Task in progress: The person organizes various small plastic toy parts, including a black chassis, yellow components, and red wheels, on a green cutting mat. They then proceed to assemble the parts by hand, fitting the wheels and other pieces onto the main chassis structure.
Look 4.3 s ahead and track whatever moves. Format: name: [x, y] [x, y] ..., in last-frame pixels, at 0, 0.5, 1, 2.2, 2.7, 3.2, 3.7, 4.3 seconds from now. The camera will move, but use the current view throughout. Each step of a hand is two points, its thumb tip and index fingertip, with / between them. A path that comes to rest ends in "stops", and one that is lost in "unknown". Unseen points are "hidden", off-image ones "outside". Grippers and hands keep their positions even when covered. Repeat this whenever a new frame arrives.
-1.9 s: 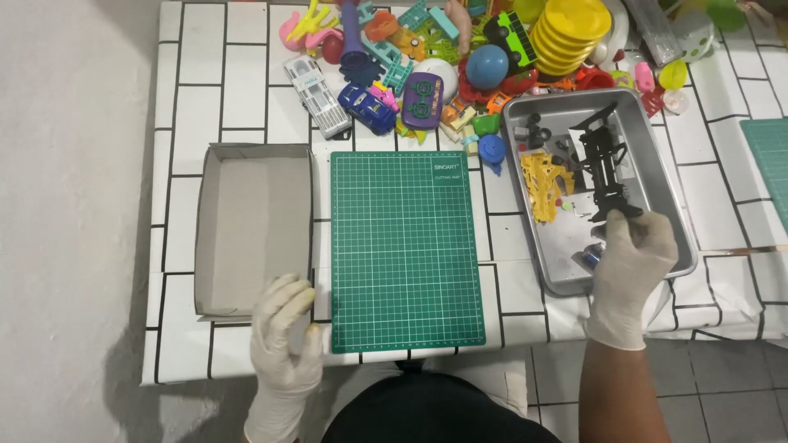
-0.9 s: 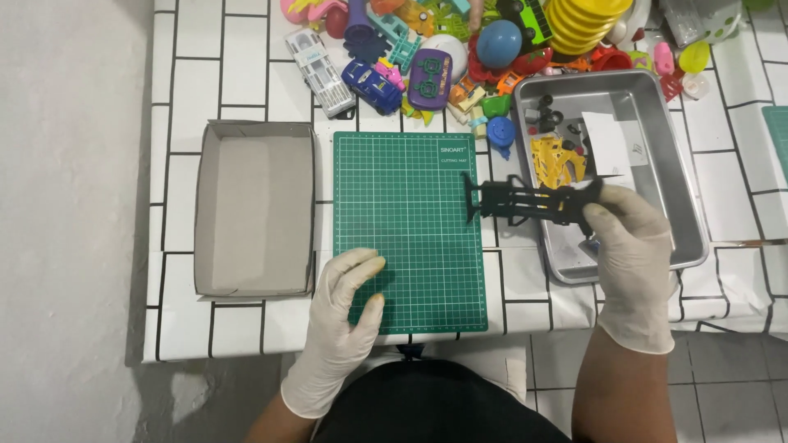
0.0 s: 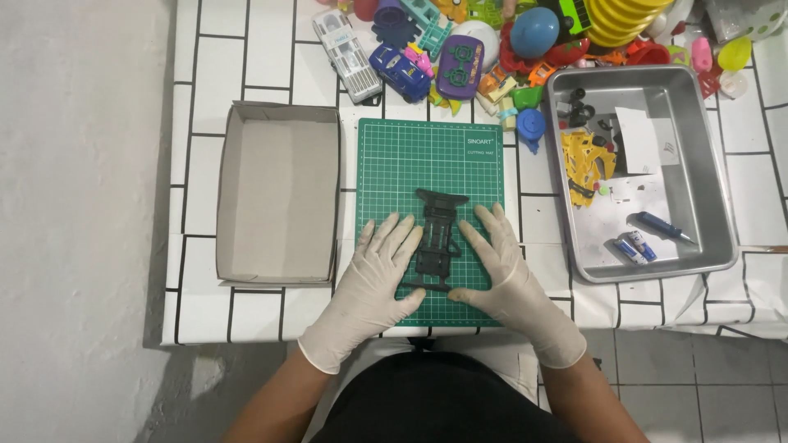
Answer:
black toy car chassis: [436, 239] [424, 228] [419, 223] stops
yellow toy car body shell: [580, 166] [580, 166] [580, 166] [580, 166] [580, 166] [580, 182] [615, 153] [475, 222]
left hand: [426, 294]/[422, 229] [423, 280]/[415, 225] [417, 277]/[413, 223] [417, 279]/[411, 222] [419, 275]/[405, 221] [421, 280]/[410, 224] [426, 280]/[420, 230] [423, 276]/[420, 228]
right hand: [446, 297]/[460, 221] [442, 295]/[451, 220] [437, 284]/[439, 224] [432, 283]/[442, 221] [600, 176]/[596, 158] [596, 147]/[584, 146] [665, 153]/[665, 145] [481, 249]/[481, 258]

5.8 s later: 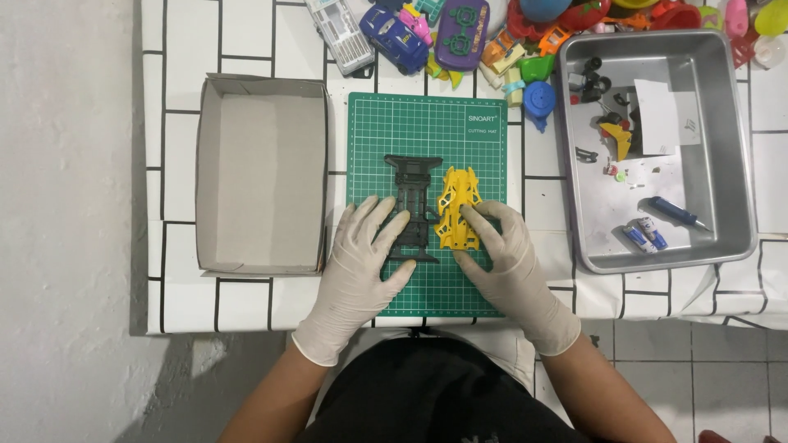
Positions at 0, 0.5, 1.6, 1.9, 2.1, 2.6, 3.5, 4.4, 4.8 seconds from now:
small yellow spoiler: [618, 138] [618, 138] [618, 138] [611, 135] [606, 137] [607, 136] [493, 197] [492, 208] [492, 208]
right hand: [461, 252]/[463, 210] [459, 251]/[461, 210] [625, 166]/[638, 135] [625, 148]/[628, 136] [625, 148]/[627, 142] [615, 150]/[621, 140] [497, 221]/[500, 195] [506, 219]/[507, 195] [620, 171]/[619, 160]

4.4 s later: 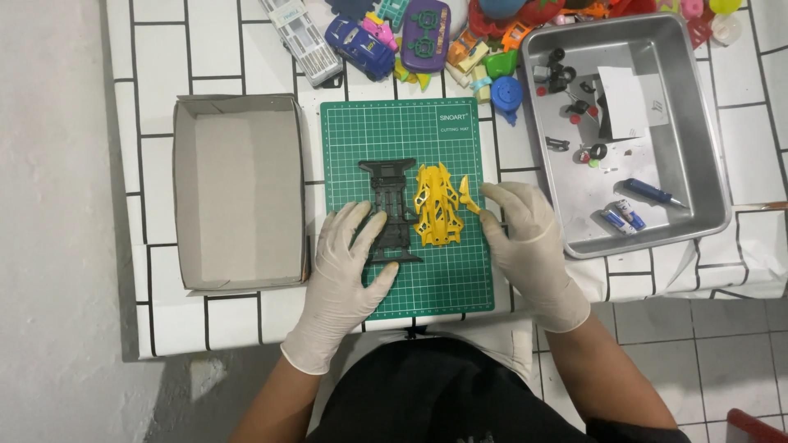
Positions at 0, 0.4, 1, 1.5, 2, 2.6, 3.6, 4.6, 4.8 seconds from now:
black rubber tire: [597, 151] [603, 153] [583, 140] [513, 128] [445, 116] stops
black rubber tire: [568, 74] [568, 74] [568, 74] [568, 74] [568, 74] hidden [447, 137] stops
left hand: [397, 264]/[384, 215] [395, 263]/[384, 219] [396, 262]/[383, 218] [396, 266]/[384, 218] [396, 265]/[385, 219] [398, 265]/[385, 220] [395, 267]/[384, 221] [564, 139]/[551, 125] [561, 95]/[558, 97]
right hand: [486, 211]/[484, 187] [594, 154]/[592, 144] [583, 150]/[584, 130] [450, 122]/[445, 111] [454, 122]/[449, 113] [567, 93]/[565, 81] [455, 146]/[451, 131] [595, 106]/[592, 93] [592, 102]/[589, 91]

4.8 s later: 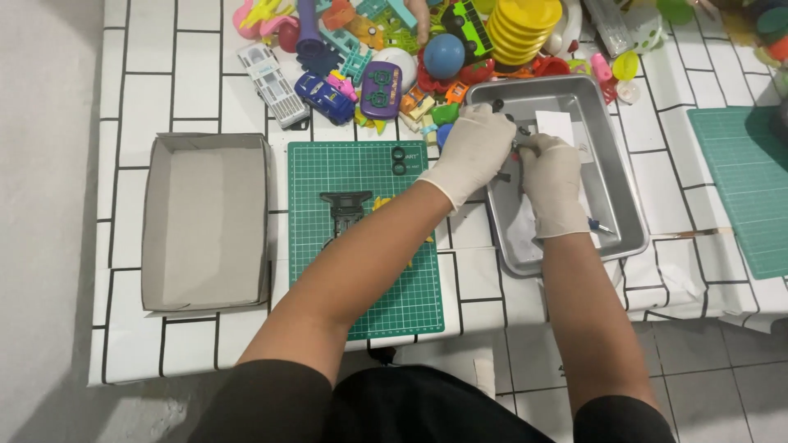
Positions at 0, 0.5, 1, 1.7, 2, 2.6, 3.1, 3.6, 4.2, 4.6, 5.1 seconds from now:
small black wheel: hidden hidden [482, 146] [433, 173] [429, 174] [422, 169] [422, 167] hidden hidden hidden hidden
black rubber tire: [506, 122] [506, 122] [506, 122] [506, 122] [506, 122] [506, 122] [506, 122] [506, 122] [511, 115] [514, 111] [404, 148]
black rubber tire: hidden hidden [497, 112] [497, 112] [497, 112] [497, 112] [497, 112] [497, 112] [451, 125] [421, 135] [384, 146]
left hand: [500, 140]/[497, 141] [501, 130]/[502, 133] [442, 123]/[448, 118] [419, 155]/[425, 150] [416, 150]/[424, 140] [415, 150]/[420, 141] [414, 147]/[421, 145] [477, 120]/[477, 117] [491, 100]/[491, 101] [462, 105]/[464, 110] [379, 153]/[388, 143]
right hand: [529, 147]/[526, 138] [521, 156]/[517, 148] [483, 159]/[476, 136] [436, 181]/[433, 164] [429, 182]/[426, 169] [421, 174]/[421, 157] [422, 175]/[424, 156] [525, 131]/[517, 114] [513, 127]/[512, 116] [521, 119]/[513, 101] [408, 167]/[397, 139]

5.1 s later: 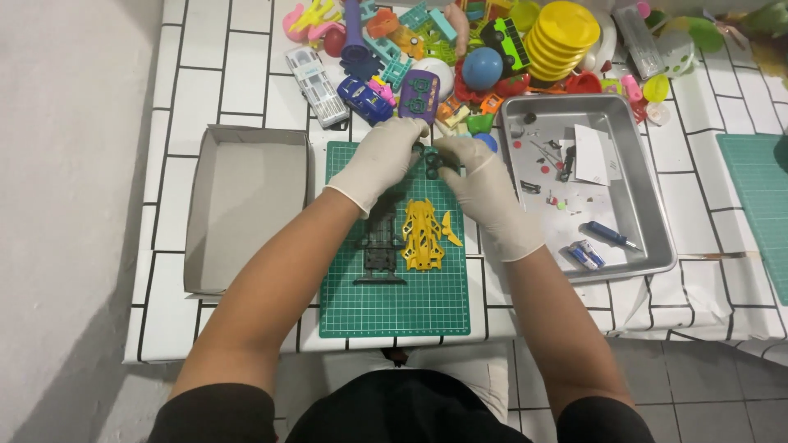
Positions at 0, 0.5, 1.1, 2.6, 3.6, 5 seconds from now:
black rubber tire: [438, 150] [416, 152] hidden hidden hidden hidden
left hand: [411, 154]/[422, 145] [405, 158]/[424, 147] [414, 170]/[419, 158] [411, 161]/[419, 157] [429, 183]/[438, 156] [489, 158]/[499, 124]
right hand: [441, 168]/[433, 141] [423, 177]/[417, 153] [436, 167]/[433, 164] [463, 146]/[452, 147] [565, 134]/[560, 119] [509, 152]/[516, 127]

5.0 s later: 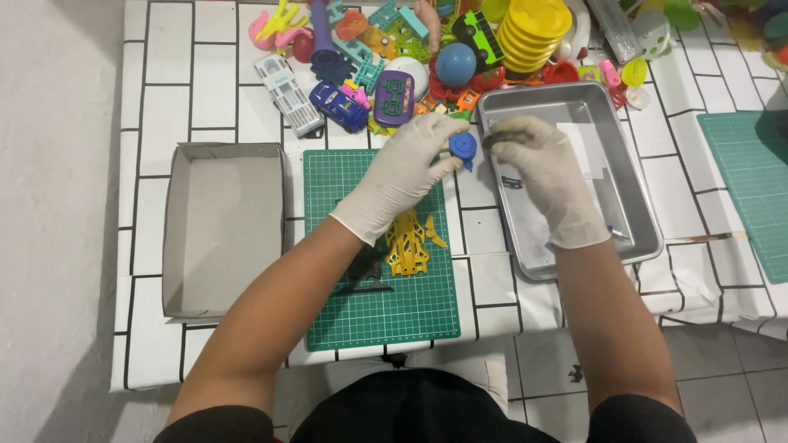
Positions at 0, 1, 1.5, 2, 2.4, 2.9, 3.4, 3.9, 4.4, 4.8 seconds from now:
small black wheel: [490, 141] [457, 171] [465, 168] [458, 169] [447, 171] [428, 170] stops
left hand: [465, 159]/[473, 124] [421, 165]/[431, 151] [418, 168]/[426, 153] [416, 165]/[419, 157] [415, 182]/[412, 153] [411, 180]/[411, 156] [393, 182]/[402, 152] [389, 180]/[396, 159] [399, 177]/[398, 160] [400, 178]/[401, 157]
right hand: [487, 151]/[492, 125] [443, 177]/[455, 157] [454, 175]/[464, 157] [453, 181]/[459, 158] [444, 182]/[445, 158] [431, 176]/[426, 165] [428, 181]/[422, 163] [428, 179]/[424, 160] [430, 177]/[432, 149] [425, 181]/[428, 148]

